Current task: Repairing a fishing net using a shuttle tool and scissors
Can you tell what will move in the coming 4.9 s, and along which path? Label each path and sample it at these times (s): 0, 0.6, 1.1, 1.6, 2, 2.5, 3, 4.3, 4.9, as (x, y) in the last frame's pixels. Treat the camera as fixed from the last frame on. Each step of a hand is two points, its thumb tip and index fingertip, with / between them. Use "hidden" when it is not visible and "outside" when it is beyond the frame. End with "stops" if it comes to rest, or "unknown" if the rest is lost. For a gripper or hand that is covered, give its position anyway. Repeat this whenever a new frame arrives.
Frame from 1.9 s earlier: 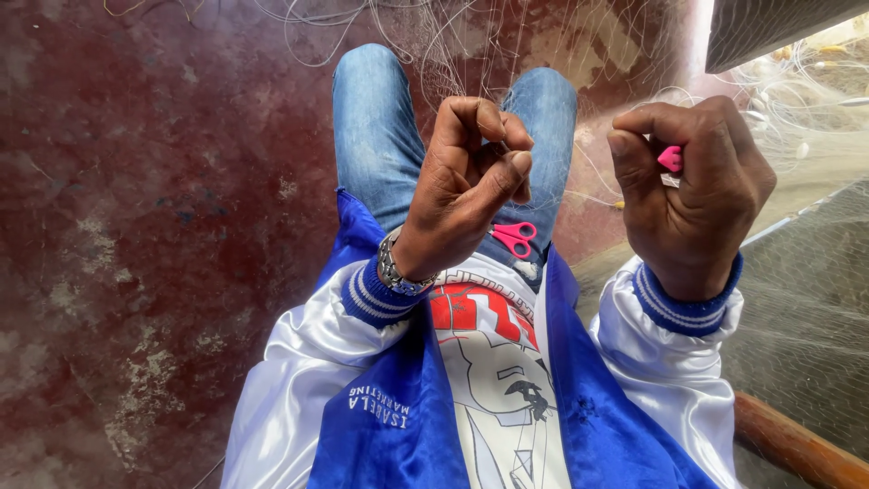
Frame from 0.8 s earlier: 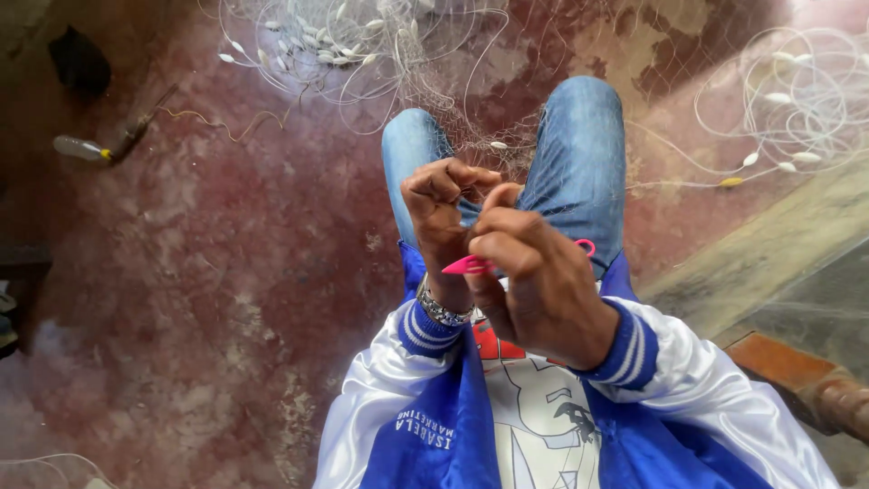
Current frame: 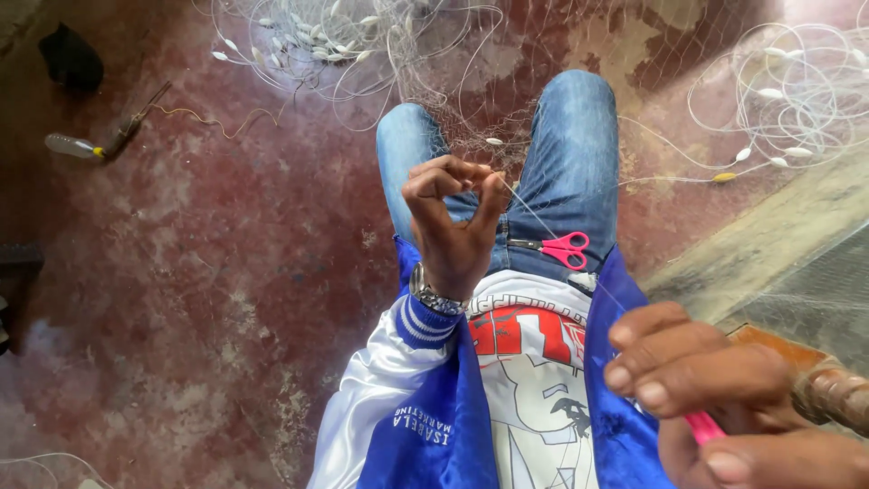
pink netting shuttle: (706, 429) (522, 181) (490, 209) (512, 188) (498, 224) (772, 400) (859, 429) (560, 129) (547, 334)
clear nylon fishing net: (472, 129) (456, 128) (448, 130) (442, 131) (448, 131) (452, 128) (456, 128) (452, 126) (453, 121)
left hand: (494, 176)/(455, 192) (451, 175)/(430, 186) (469, 182)/(450, 190) (469, 181)/(450, 189) (493, 187)/(469, 189) (501, 190)/(458, 182) (511, 190)/(471, 189) (495, 184)/(451, 192) (496, 188)/(462, 185)
right hand: (675, 413)/(677, 429) (522, 189)/(518, 181) (513, 224)/(500, 189) (529, 191)/(516, 162) (496, 229)/(480, 210) (754, 417)/(709, 324) (829, 393)/(816, 339) (554, 135)/(558, 114) (528, 365)/(512, 385)

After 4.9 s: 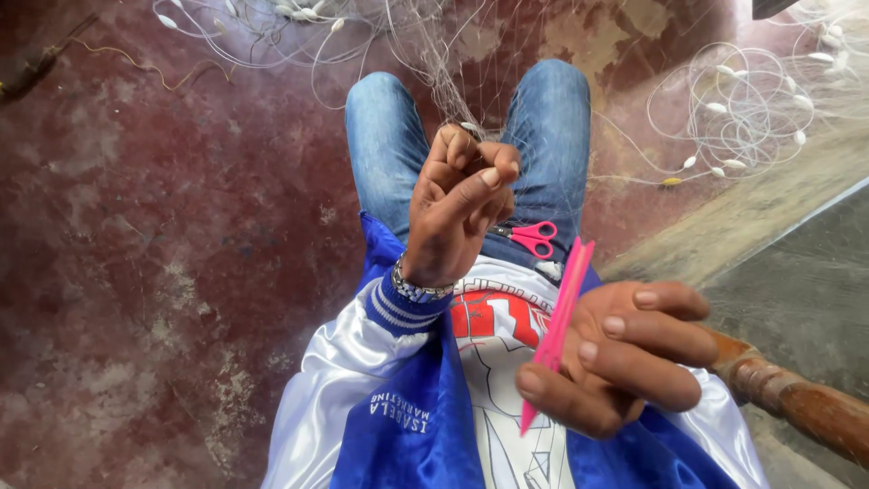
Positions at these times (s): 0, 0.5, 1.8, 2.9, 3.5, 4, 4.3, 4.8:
pink netting shuttle: (557, 333) (483, 330) (574, 363) (741, 257) (587, 306) (524, 164) (520, 168) (730, 357)
clear nylon fishing net: (456, 101) (452, 107) (456, 116) (447, 112) (437, 104) (434, 109) (434, 105) (438, 101)
left hand: (496, 178)/(458, 171) (513, 192)/(470, 184) (514, 192)/(475, 186) (481, 182)/(450, 181) (486, 161)/(472, 159) (473, 161)/(463, 161) (484, 160)/(473, 159) (496, 151)/(512, 139)
right hand: (536, 364)/(518, 385) (503, 334)/(473, 310) (566, 351)/(562, 336) (755, 267)/(768, 244) (595, 321)/(608, 278) (539, 165)/(543, 153) (531, 185)/(544, 157) (747, 391)/(698, 331)

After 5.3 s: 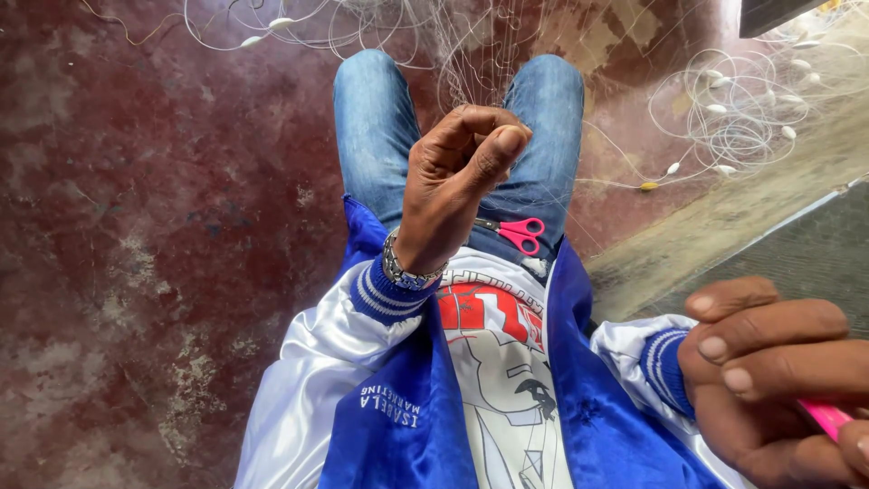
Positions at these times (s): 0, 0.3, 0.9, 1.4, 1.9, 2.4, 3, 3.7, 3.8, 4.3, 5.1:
pink netting shuttle: (824, 414) (806, 347) (571, 125) (551, 184) (564, 233) (782, 194) (618, 175) (640, 171) (721, 167) (786, 135) (781, 159)
clear nylon fishing net: (466, 79) (457, 71) (442, 71) (439, 73) (442, 81) (454, 77) stops
left hand: (515, 137)/(524, 139) (497, 125)/(507, 122) (457, 114)/(471, 109) (466, 125)/(476, 127) (509, 165)/(504, 136) (527, 179)/(495, 134) (500, 144)/(485, 145) (515, 162)/(494, 141) (524, 177)/(495, 142) (535, 176)/(496, 141) (518, 162)/(493, 138)
right hand: (849, 473)/(753, 393) (821, 386)/(767, 350) (576, 123)/(576, 110) (553, 190)/(541, 164) (568, 234)/(545, 230) outside/(821, 242) (619, 187)/(614, 153) (640, 176)/(612, 166) (717, 166)/(697, 166) (866, 133)/(822, 73) (850, 158)/(804, 124)

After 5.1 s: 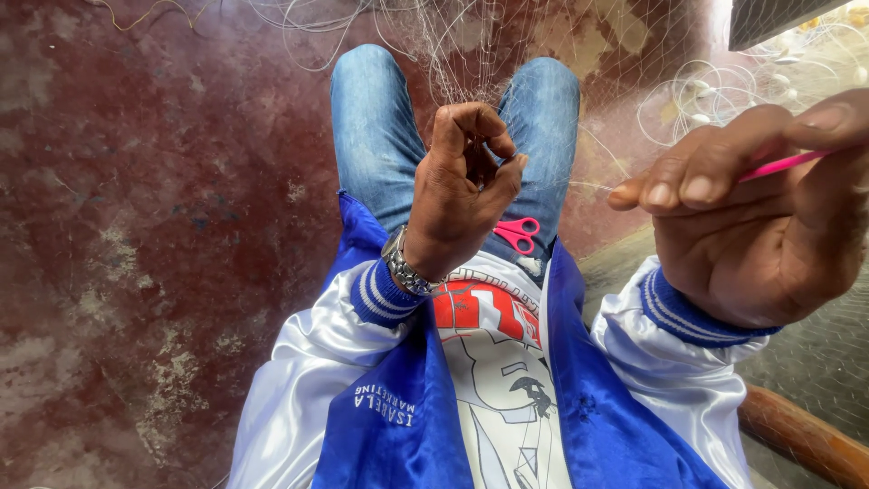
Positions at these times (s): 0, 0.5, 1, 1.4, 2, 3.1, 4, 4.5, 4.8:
pink netting shuttle: (781, 164) (578, 236) (526, 157) (536, 174) (666, 291) (841, 287) (609, 137) (586, 136) (681, 291)
left hand: (520, 162)/(497, 137) (500, 143)/(480, 134) (492, 143)/(485, 141) (495, 139)/(499, 135) (516, 162)/(504, 140) (529, 174)/(503, 132) (511, 165)/(489, 126) (538, 163)/(511, 147) (501, 151)/(475, 132)
right hand: (847, 166)/(805, 131) (600, 244)/(562, 236) (531, 161)/(523, 141) (530, 183)/(535, 145) (686, 303)/(700, 299) outside/(778, 277) (629, 145)/(615, 136) (584, 150)/(583, 123) (671, 329)/(675, 312)

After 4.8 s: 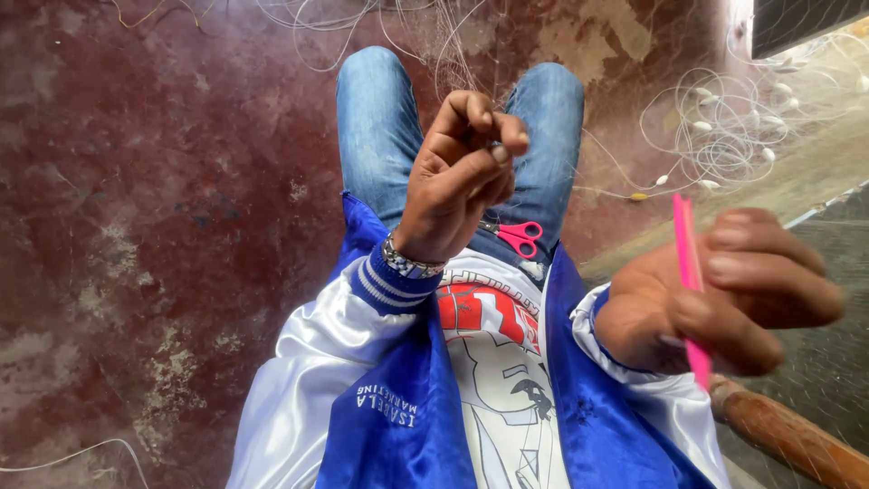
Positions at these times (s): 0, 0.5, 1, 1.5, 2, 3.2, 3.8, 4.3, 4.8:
pink netting shuttle: (691, 288) (538, 231) (574, 200) (565, 276) (584, 303) (644, 357) (557, 158) (691, 303) (628, 245)
clear nylon fishing net: (462, 71) (463, 73) (472, 79) (464, 80) (461, 83) (467, 84) (464, 77) (470, 70) (482, 53)
left hand: (509, 149)/(485, 130) (526, 166)/(496, 144) (537, 172)/(512, 151) (525, 172)/(502, 151) (523, 176)/(496, 151) (531, 156)/(519, 142) (510, 144)/(500, 142) (539, 131)/(544, 120) (509, 96)/(512, 96)
right hand: (682, 325)/(685, 308) (545, 228)/(522, 224) (573, 212)/(576, 173) (559, 303)/(546, 305) (601, 325)/(594, 319) (640, 327)/(627, 308) (562, 172)/(567, 138) (692, 335)/(703, 309) (623, 253)/(628, 219)

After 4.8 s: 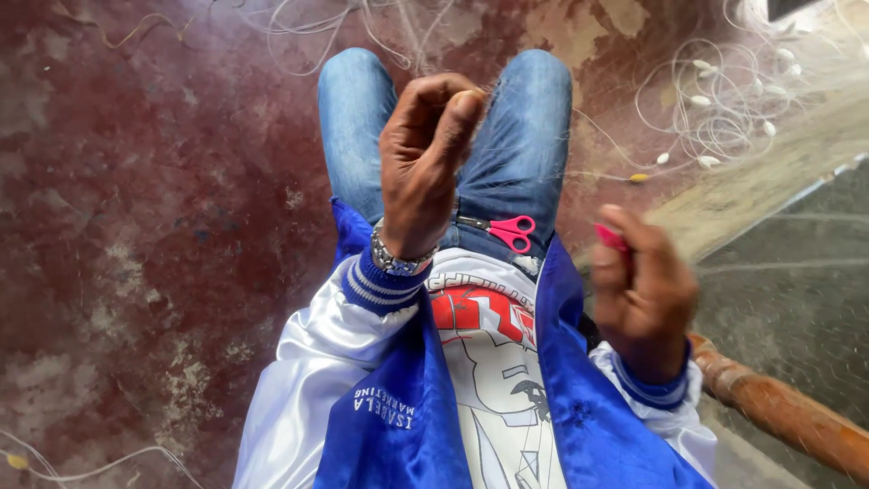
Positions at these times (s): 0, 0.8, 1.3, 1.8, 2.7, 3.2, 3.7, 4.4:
pink netting shuttle: (612, 239) (633, 155) (528, 148) (620, 220) (723, 170) (795, 234) (862, 294) (524, 147)
clear nylon fishing net: (437, 57) (420, 52) (421, 56) (419, 61) (428, 68) (428, 66) (438, 90) (419, 80)
left hand: (470, 100)/(474, 99) (426, 104)/(429, 70) (453, 121)/(448, 85) (486, 123)/(476, 97) (497, 131)/(493, 100) (484, 133)/(480, 106) (554, 192)/(498, 161) (474, 140)/(448, 144)
right hand: (607, 248)/(610, 213) (628, 163)/(629, 144) (526, 151)/(539, 108) (623, 241)/(618, 206) (725, 175)/(691, 165) outside/(861, 351) (850, 297)/(827, 337) (530, 139)/(530, 132)

